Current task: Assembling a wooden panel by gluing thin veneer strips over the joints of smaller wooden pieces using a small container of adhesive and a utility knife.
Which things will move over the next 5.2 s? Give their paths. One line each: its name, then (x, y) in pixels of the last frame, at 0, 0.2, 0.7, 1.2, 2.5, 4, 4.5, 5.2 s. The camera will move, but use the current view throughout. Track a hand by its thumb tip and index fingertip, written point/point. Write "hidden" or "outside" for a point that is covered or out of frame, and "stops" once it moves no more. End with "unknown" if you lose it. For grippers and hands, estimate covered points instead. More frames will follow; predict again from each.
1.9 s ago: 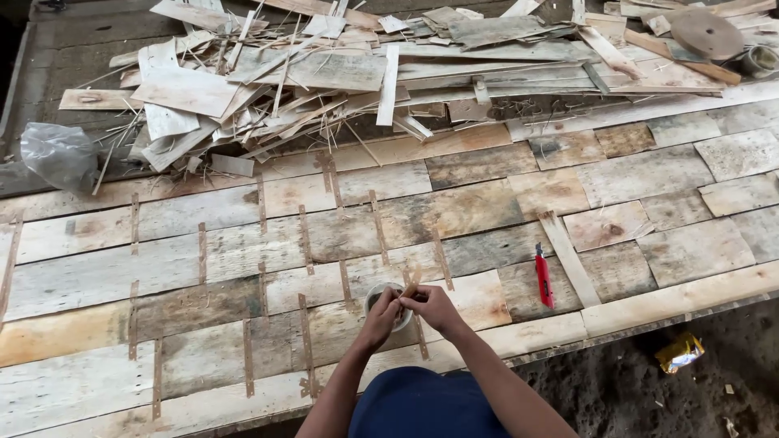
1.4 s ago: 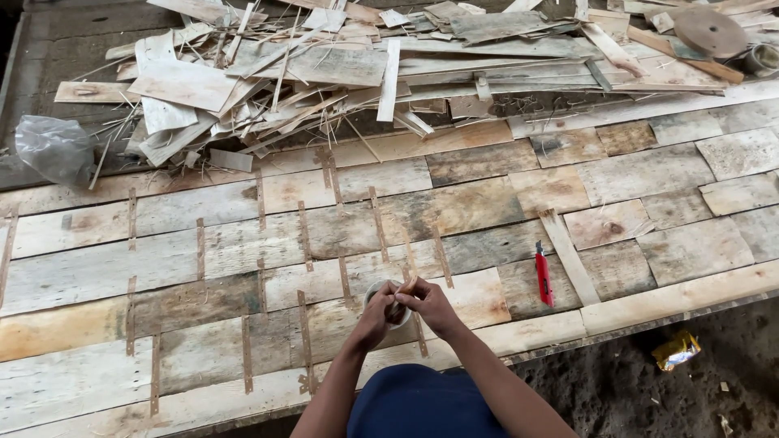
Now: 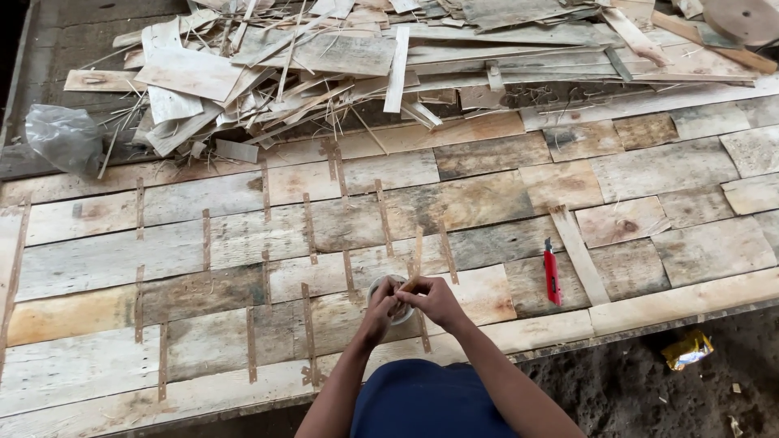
small brown tape roll: hidden hidden (380, 303) (343, 305) (340, 317) stops
brown tape strip: (416, 257) (411, 263) (420, 279) (425, 272) (385, 301) (364, 295) (372, 296) (404, 301)
left hand: (399, 298)/(400, 294) (396, 301)/(397, 296) (380, 300)/(380, 294) (350, 309)/(346, 304) (390, 323)/(395, 300) (405, 328)/(393, 292) (408, 322)/(392, 292) (413, 317)/(393, 293)
right hand: (396, 295)/(397, 294) (394, 297)/(395, 293) (404, 292)/(405, 290) (412, 293)/(414, 292) (402, 298)/(400, 300) (405, 299)/(400, 309) (405, 301)/(403, 309) (420, 301)/(420, 304)

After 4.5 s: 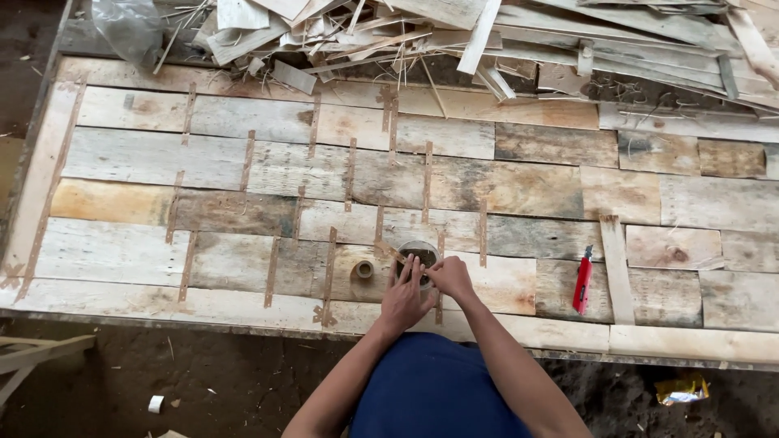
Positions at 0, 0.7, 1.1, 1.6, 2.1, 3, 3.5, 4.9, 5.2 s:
brown tape strip: (402, 259) (432, 272) (445, 274) (472, 263) (538, 237) (547, 211) (547, 207) (529, 174) (516, 155)
left hand: (431, 294)/(422, 261) (438, 290)/(423, 262) (440, 289)/(424, 264) (445, 287)/(425, 263) (533, 242)/(538, 234) (538, 217)/(531, 208) (543, 213)/(533, 203) (513, 211)/(504, 196) (511, 191)/(499, 181)
right hand: (433, 272)/(428, 280) (448, 276)/(447, 279) (466, 278)/(465, 278) (512, 262)/(509, 264) (551, 242)/(545, 240) (562, 216)/(563, 203) (556, 210)/(557, 201) (551, 143)/(553, 133) (526, 123)/(529, 112)

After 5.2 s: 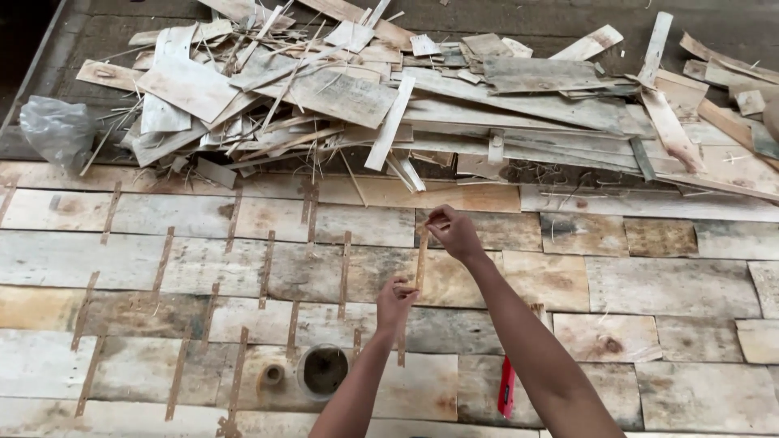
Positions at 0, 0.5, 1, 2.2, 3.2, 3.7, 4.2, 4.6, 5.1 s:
brown tape strip: (421, 258) (416, 242) (412, 233) stops
left hand: (419, 293)/(409, 282) (412, 274)/(400, 270) (410, 264)/(396, 261) (410, 261)/(397, 258) (409, 259)/(399, 259) (397, 238)/(399, 232) (394, 245)/(407, 227) stops
right hand: (426, 228)/(429, 216) (420, 217)/(421, 207) (411, 204)/(414, 198) (410, 202)/(415, 198) (413, 197)/(418, 203) (409, 201)/(417, 204) (410, 206)/(418, 205) (411, 206)/(421, 217) (408, 199)/(419, 220)

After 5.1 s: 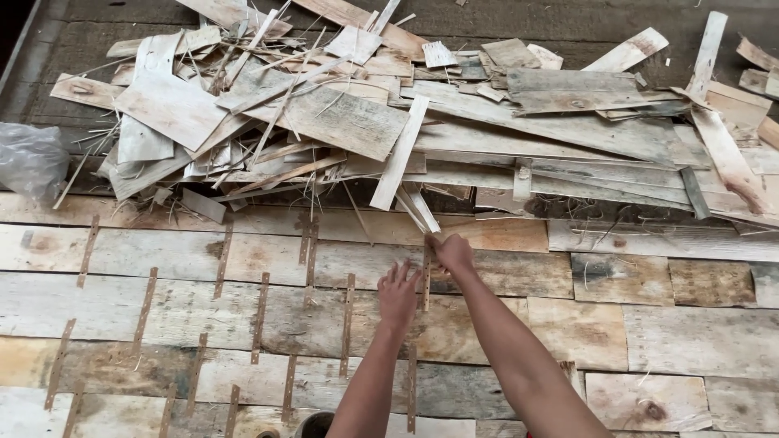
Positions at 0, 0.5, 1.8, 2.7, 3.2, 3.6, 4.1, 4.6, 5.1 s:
left hand: (408, 287)/(420, 272) (408, 288)/(421, 273) (413, 289)/(419, 276) (425, 302)/(417, 268) (426, 304)/(416, 269) (427, 307)/(426, 275) (427, 308)/(428, 280) (429, 307)/(427, 284) (431, 333)/(428, 306)
right hand: (423, 239)/(435, 263) (428, 251)/(440, 269) (428, 290)/(446, 304) (423, 299)/(422, 279) (423, 275)/(421, 254) (420, 266)/(419, 243) (426, 266)/(422, 240) (429, 274)/(421, 244) (439, 304)/(434, 284)

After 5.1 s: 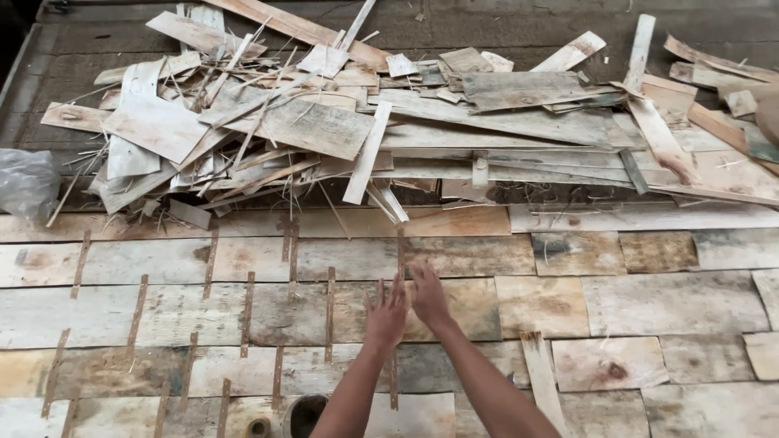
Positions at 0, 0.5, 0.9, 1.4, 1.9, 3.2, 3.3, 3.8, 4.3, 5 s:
small clear plastic cup: (308, 416) (308, 416) (308, 416) (308, 416) (308, 416) (316, 419) (313, 419) (340, 425) (391, 435) outside
red utility knife: (507, 427) (507, 427) (511, 404) (563, 398) (633, 399) (568, 402) stops
long pale veneer slat: (542, 381) (542, 381) (542, 381) (536, 373) (613, 369) (616, 387) stops
small brown tape roll: (258, 428) (258, 428) (258, 428) (258, 428) hidden (255, 431) (255, 429) outside outside outside
left hand: (408, 311)/(404, 288) (423, 358)/(416, 353) (445, 411)/(424, 411) (346, 407)/(346, 420) (278, 416)/(276, 415) (272, 436)/(262, 417) (269, 437)/(261, 419) outside/(262, 431) outside outside
right hand: (414, 284)/(409, 267) (492, 374)/(507, 369) (506, 408)/(510, 403) (536, 414)/(567, 405) (600, 403)/(635, 404) (340, 435)/(348, 421) (329, 437)/(340, 426) outside/(363, 437) outside outside

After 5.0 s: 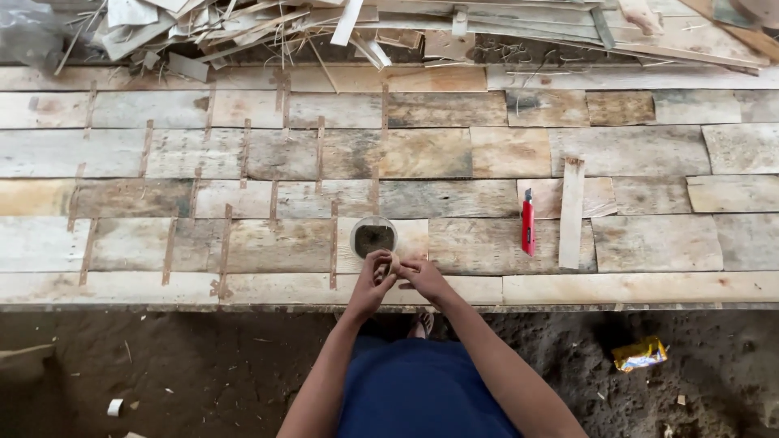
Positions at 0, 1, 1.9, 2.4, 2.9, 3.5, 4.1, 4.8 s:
small brown tape roll: (383, 268) (402, 298) (420, 292) (418, 290) (415, 294) hidden hidden (397, 295)
brown tape strip: hidden (421, 264) (424, 239) (425, 239) (430, 240) (433, 249) (434, 256) (432, 238)
left hand: (393, 275)/(388, 252) (405, 286)/(410, 297) (423, 275)/(430, 288) (420, 275)/(421, 277) (418, 285)/(424, 294) (413, 287)/(417, 298) (411, 287)/(412, 290) (396, 282)/(402, 283)
right hand: (388, 263)/(393, 262) (417, 264)/(420, 266) (418, 248)/(425, 245) (418, 270)/(421, 267) (420, 270)/(423, 268) (411, 279)/(416, 282) (407, 285)/(407, 284) (416, 266)/(416, 266)

